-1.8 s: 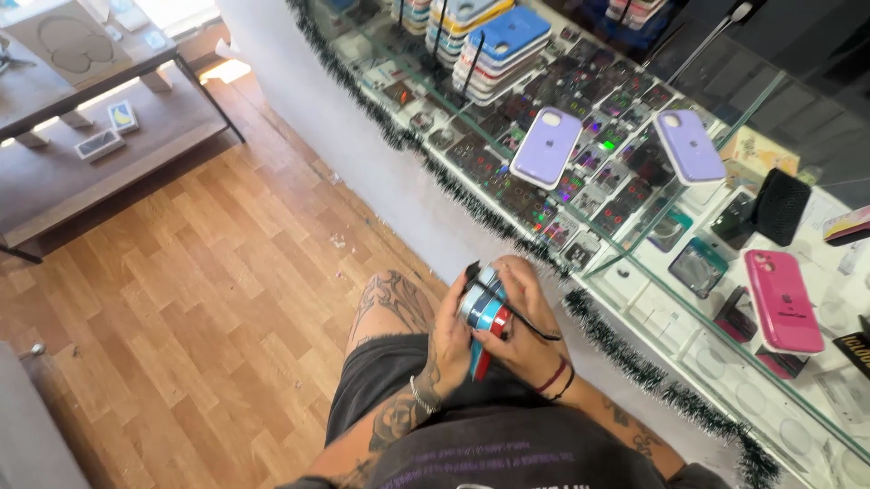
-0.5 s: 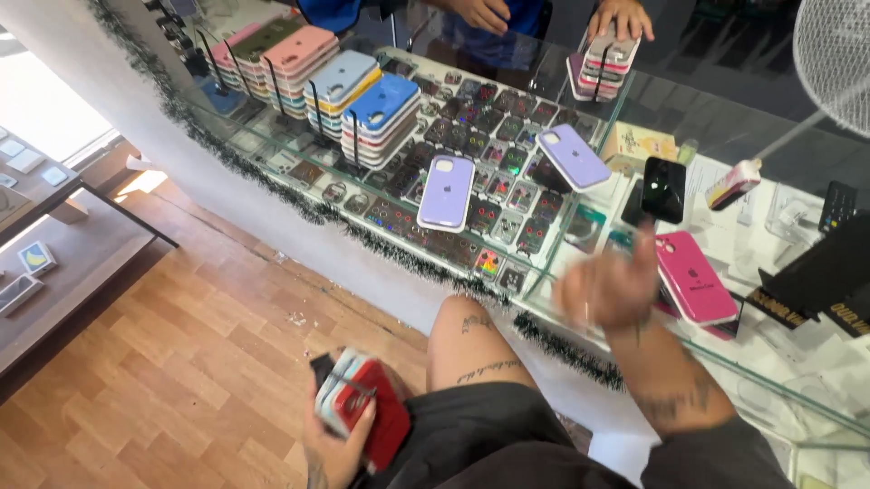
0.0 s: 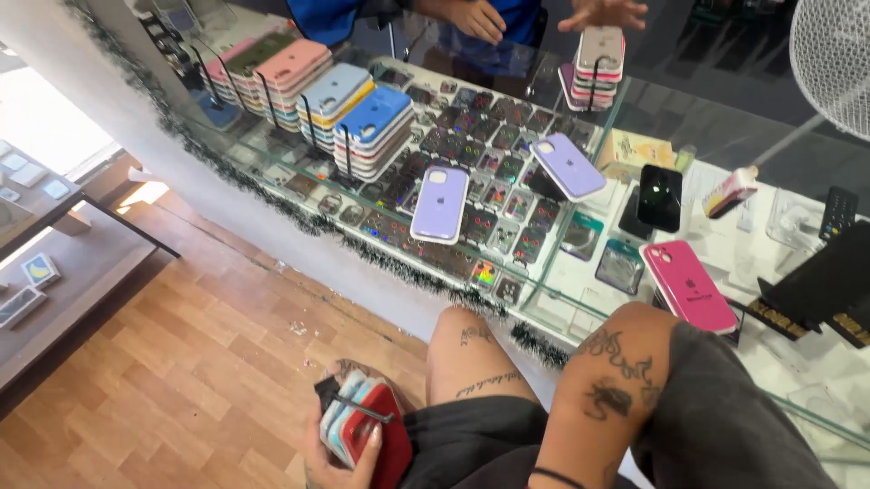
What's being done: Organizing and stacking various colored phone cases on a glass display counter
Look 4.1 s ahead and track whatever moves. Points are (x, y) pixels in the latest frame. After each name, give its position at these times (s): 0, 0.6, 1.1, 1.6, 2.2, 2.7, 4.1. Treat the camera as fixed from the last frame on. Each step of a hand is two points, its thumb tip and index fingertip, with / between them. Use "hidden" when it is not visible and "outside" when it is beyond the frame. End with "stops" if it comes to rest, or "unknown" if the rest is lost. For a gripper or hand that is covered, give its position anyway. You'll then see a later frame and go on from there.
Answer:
bundle of phone cases on a black hook: (362, 427) (366, 430) (316, 453) outside (434, 412) (431, 418) (372, 356)
hot pink phone case: (688, 287) (688, 287) (688, 287) (688, 287) (688, 287) (670, 275) (478, 398)
red phone case: (378, 435) (380, 438) (308, 457) outside (439, 426) (435, 430) (390, 354)
turquoise phone case: (351, 414) (358, 422) (355, 467) (299, 482) (357, 444) (412, 407) (373, 354)
left hand: (377, 430)/(316, 397) (379, 441)/(321, 411) (295, 436)/(290, 426) (236, 474)/(228, 460) (440, 413)/(417, 369) (435, 414)/(413, 373) (403, 361)/(342, 333)

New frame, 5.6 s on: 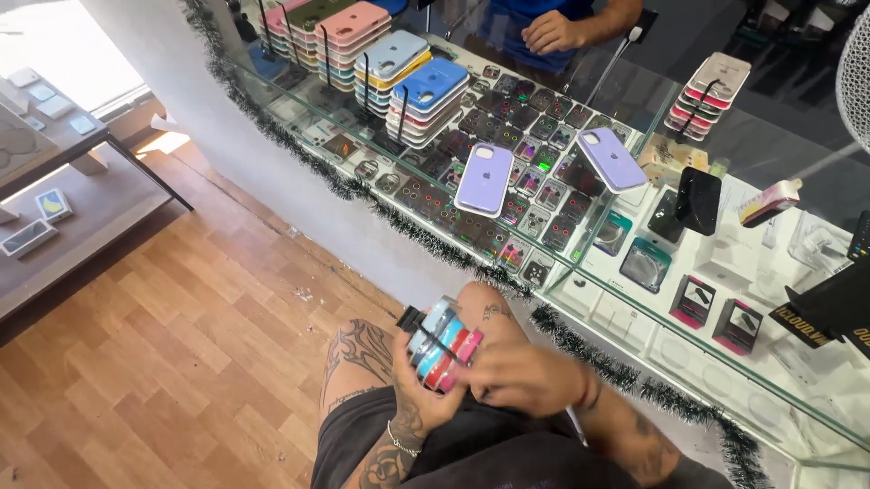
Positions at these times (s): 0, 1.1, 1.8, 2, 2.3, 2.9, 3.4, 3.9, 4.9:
bundle of phone cases on a black hook: (440, 348) (256, 415) (84, 308) (190, 364) (316, 369) (423, 342) (428, 343) (420, 309) (452, 362)
hot pink phone case: (455, 363) (251, 448) (48, 320) (183, 366) (312, 378) (428, 350) (443, 347) (427, 316) hidden
lavender phone case: (484, 179) (568, 194) (580, 202) (580, 202) (565, 193) (552, 200) (581, 231) (492, 342) (462, 366)
red phone case: (447, 357) (250, 429) hidden hidden hidden hidden hidden (426, 313) hidden
turquoise phone case: (438, 348) (260, 406) hidden hidden hidden hidden hidden (412, 308) hidden
left hand: (465, 371)/(406, 323) (325, 486)/(318, 458) (22, 298)/(61, 272) (184, 336)/(201, 310) (314, 360)/(323, 355) (435, 342)/(391, 301) (444, 344)/(394, 312) (449, 316)/(378, 287) (458, 354)/(418, 318)
right hand: (500, 393)/(469, 379) (599, 241)/(598, 260) (707, 223)/(679, 229) (718, 225)/(682, 216) (563, 183)/(577, 178) (533, 206)/(553, 167) (582, 218)/(582, 181) (486, 367)/(474, 289) (464, 373)/(474, 288)

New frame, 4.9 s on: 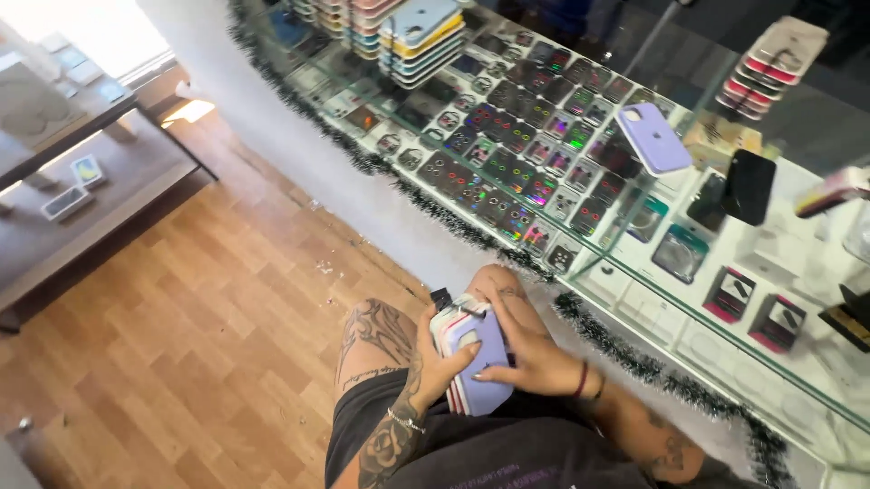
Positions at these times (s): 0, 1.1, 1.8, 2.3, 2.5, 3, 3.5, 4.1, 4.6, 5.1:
bundle of phone cases on a black hook: (469, 356) (469, 356) (446, 344) (443, 340) (441, 338) (453, 345) (463, 363) (462, 373) (464, 386) (462, 400)
hot pink phone case: hidden hidden hidden hidden hidden hidden hidden (454, 377) (468, 392) hidden
lavender phone case: (480, 363) (483, 369) (467, 364) (465, 358) (463, 356) (454, 349) (469, 368) (470, 380) (488, 394) (474, 410)
lavender phone case: (652, 137) (601, 233) (549, 385) (541, 378) (538, 374) (505, 372) (485, 370) (490, 386) (507, 400) (493, 416)
red phone case: hidden hidden (442, 338) (436, 333) (436, 331) hidden hidden (446, 376) (457, 391) (452, 403)
turquoise phone case: hidden hidden (432, 331) (427, 327) (427, 325) hidden hidden (437, 375) (444, 390) (440, 403)
left hand: (476, 348)/(437, 308) (476, 353)/(432, 308) (470, 351)/(409, 309) (460, 342)/(401, 307) (462, 341)/(400, 306) (457, 351)/(408, 315) (437, 336)/(425, 316) (425, 332)/(431, 297) (467, 394)/(443, 305) (451, 395)/(448, 317)
right hand: (481, 368)/(496, 283) (581, 258)/(595, 206) (519, 389)/(496, 323) (504, 380)/(491, 312) (501, 377)/(488, 309) (472, 384)/(469, 309) (455, 375)/(475, 302) (457, 385)/(471, 306) (473, 409)/(478, 321) (455, 424)/(466, 318)

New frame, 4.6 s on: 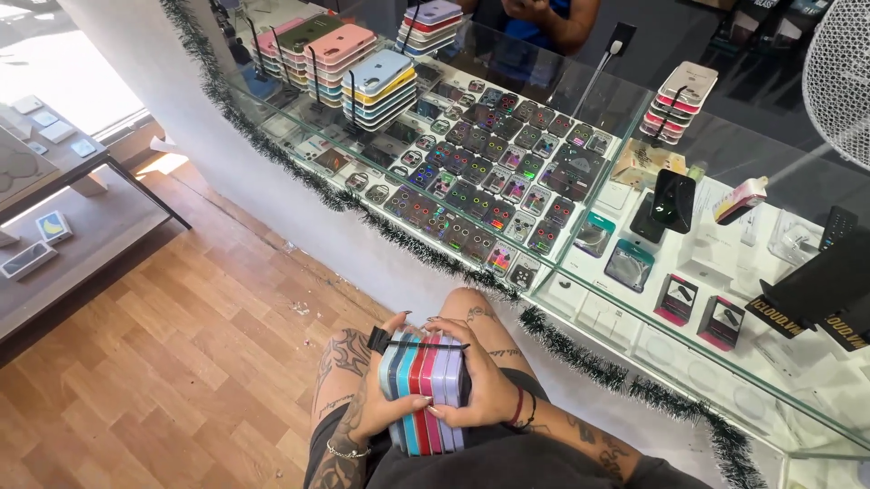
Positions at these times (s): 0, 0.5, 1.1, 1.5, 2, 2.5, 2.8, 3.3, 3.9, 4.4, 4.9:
lavender phone case: (442, 388) (430, 408) (418, 415) (396, 419) (418, 408) (429, 405) (434, 402) (430, 401) (430, 400) (429, 394) (425, 372)
lavender phone case: (454, 386) (441, 407) (422, 420) (395, 430) (417, 417) (436, 412) (444, 407) (440, 408) (524, 291) (556, 220) (561, 234)
left hand: (426, 395)/(404, 316) (412, 397)/(410, 328) (409, 381)/(371, 350) (436, 414)/(384, 340) (430, 390)/(393, 340) (413, 393)/(378, 344) (423, 400)/(383, 343) (431, 406)/(385, 345) (413, 394)/(379, 352) (414, 391)/(381, 351) (412, 387)/(372, 354)
right hand: (432, 408)/(434, 325) (417, 426)/(425, 326) (434, 419)/(442, 326) (429, 426)/(457, 312) (437, 433)/(461, 322) (429, 438)/(436, 332) (430, 441)/(437, 334) (427, 454)/(433, 342) (499, 312)/(559, 239) (537, 225)/(561, 198) (416, 423)/(426, 336)

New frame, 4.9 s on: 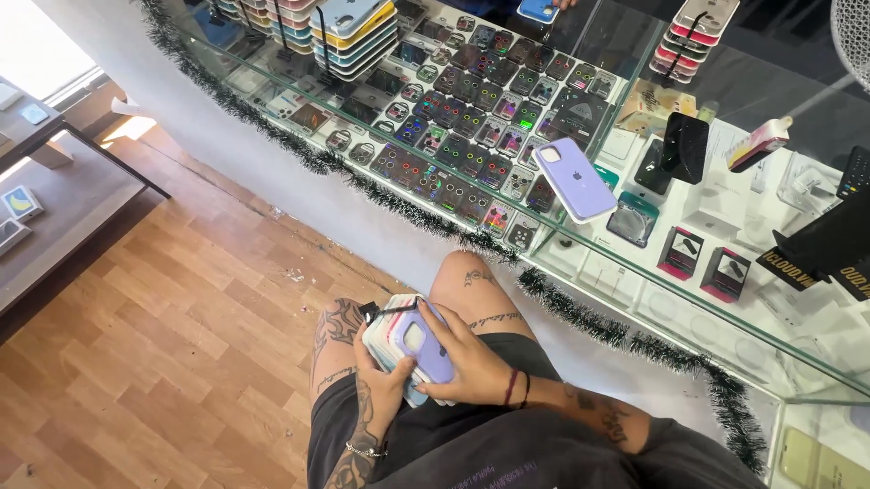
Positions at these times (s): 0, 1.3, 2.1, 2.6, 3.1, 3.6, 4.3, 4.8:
hot pink phone case: hidden (427, 351) (422, 342) (439, 339) (504, 207) (531, 190) stops
lavender phone case: (423, 348) (532, 192) (563, 180) stops
left hand: (411, 354)/(367, 321) (407, 350)/(374, 324) (400, 351)/(366, 320) (392, 344)/(372, 322) stops
right hand: (417, 391)/(422, 303) (518, 209)/(525, 177) (421, 392)/(427, 299) (438, 382)/(440, 293) (495, 239)/(521, 191) (512, 210)/(518, 191) (411, 384)/(414, 303) (417, 381)/(423, 295)

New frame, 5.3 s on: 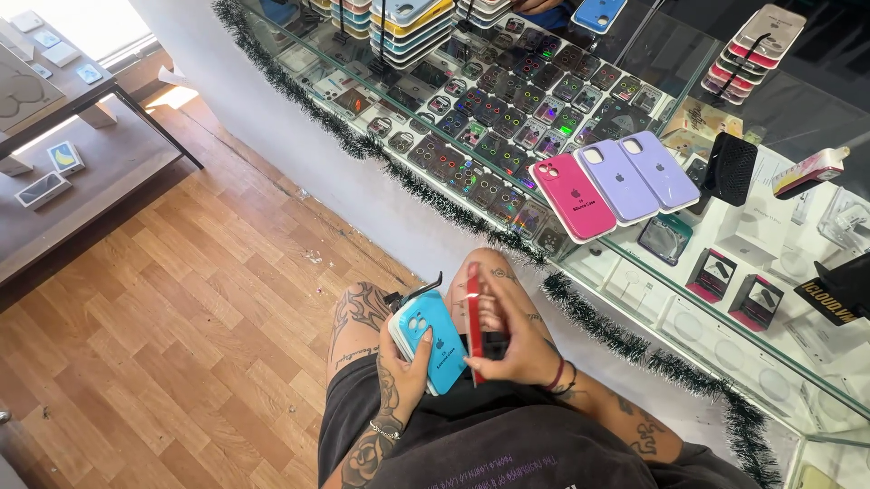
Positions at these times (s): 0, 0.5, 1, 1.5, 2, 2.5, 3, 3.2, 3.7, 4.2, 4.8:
hot pink phone case: (572, 197) (572, 197) (572, 197) (572, 197) (572, 197) (572, 197) (553, 184) (547, 174) stops
lavender phone case: (617, 181) (617, 181) (617, 181) (617, 181) (601, 144) (609, 139) stops
lavender phone case: (659, 170) (659, 170) (659, 170) (653, 130) (633, 138) (629, 144) (637, 148) stops
red phone case: (474, 323) (677, 134) (679, 143) (687, 134) (670, 129) stops
turquoise phone case: (432, 341) (425, 342) (428, 340) (425, 335) (426, 337) (429, 337) (431, 337) (435, 335) (440, 329) (468, 325) (606, 173)
left hand: (425, 332)/(402, 311) (418, 332)/(401, 312) (419, 327)/(401, 309) (416, 323)/(398, 307) (418, 327)/(400, 311) (421, 325)/(405, 308) (423, 325)/(407, 308) (429, 327)/(411, 306) (421, 336)/(392, 310) (403, 326)/(398, 307) (393, 327)/(395, 313)
right hand: (467, 362)/(481, 271) (648, 176)/(696, 114) (666, 146)/(679, 117) (626, 173)/(655, 140) (617, 155)/(638, 136) (621, 157)/(635, 138) (556, 232)/(541, 202) (547, 221)/(538, 188) (445, 372)/(446, 300) (466, 372)/(469, 292) (582, 204)/(610, 161)

